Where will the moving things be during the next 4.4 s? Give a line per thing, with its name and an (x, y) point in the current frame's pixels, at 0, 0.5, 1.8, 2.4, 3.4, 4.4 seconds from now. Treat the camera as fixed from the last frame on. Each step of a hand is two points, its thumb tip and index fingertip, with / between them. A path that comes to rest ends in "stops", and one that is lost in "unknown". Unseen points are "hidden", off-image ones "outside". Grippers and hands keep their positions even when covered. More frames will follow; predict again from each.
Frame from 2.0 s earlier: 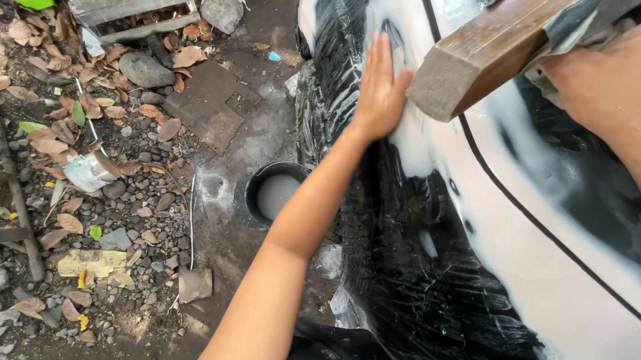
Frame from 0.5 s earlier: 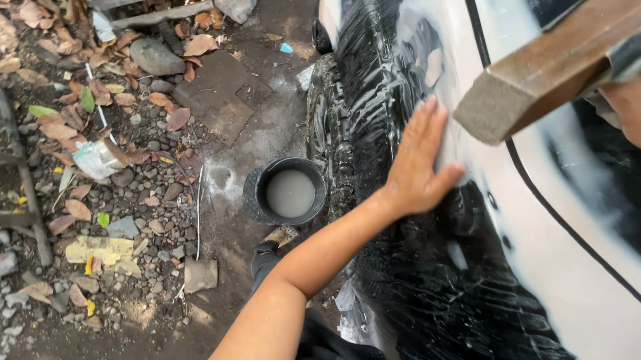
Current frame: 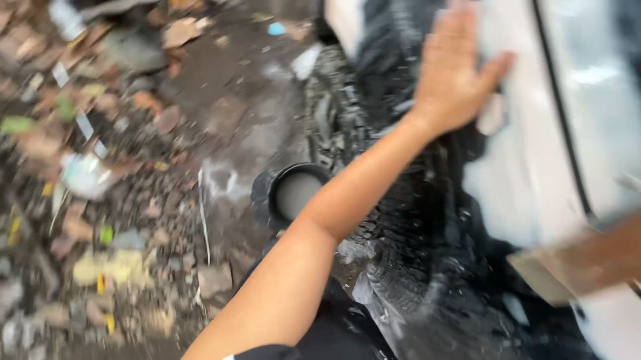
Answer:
wooden sanding block with sandpaper: hidden hidden (304, 197) (275, 222) hidden (258, 239)
wet gray rag: hidden hidden (327, 180) (322, 182) (305, 163) (495, 354)
left hand: (517, 78)/(483, 19) (445, 262)/(483, 218) (291, 192)/(305, 178) (314, 193)/(332, 181) (294, 165)/(315, 150) (472, 331)/(516, 359)

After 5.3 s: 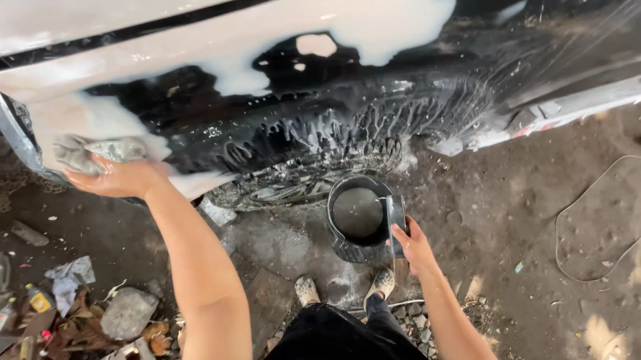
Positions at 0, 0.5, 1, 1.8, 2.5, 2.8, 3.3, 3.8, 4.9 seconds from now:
wooden sanding block with sandpaper: (397, 230) (434, 269) (437, 238) (383, 231) (268, 253) (239, 275) (175, 265) (131, 212) (129, 161)
wet gray rag: (100, 152) (464, 119) (318, 146) (168, 117) (239, 211) (260, 239) (188, 234) (132, 197) (124, 145)
left hand: (94, 156)/(70, 157) (458, 126)/(463, 112) (321, 158)/(326, 154) (164, 127)/(134, 119) (247, 247)/(250, 237) (223, 268)/(221, 252) (171, 258)/(161, 253) (118, 195)/(122, 190) (124, 149)/(102, 136)
right hand: (395, 228)/(394, 220) (432, 257)/(432, 251) (438, 225)/(436, 222) (375, 222)/(374, 216) (268, 254)/(259, 230) (249, 235)/(245, 233) (181, 235)/(175, 236) (110, 189)/(121, 176) (127, 156)/(115, 140)

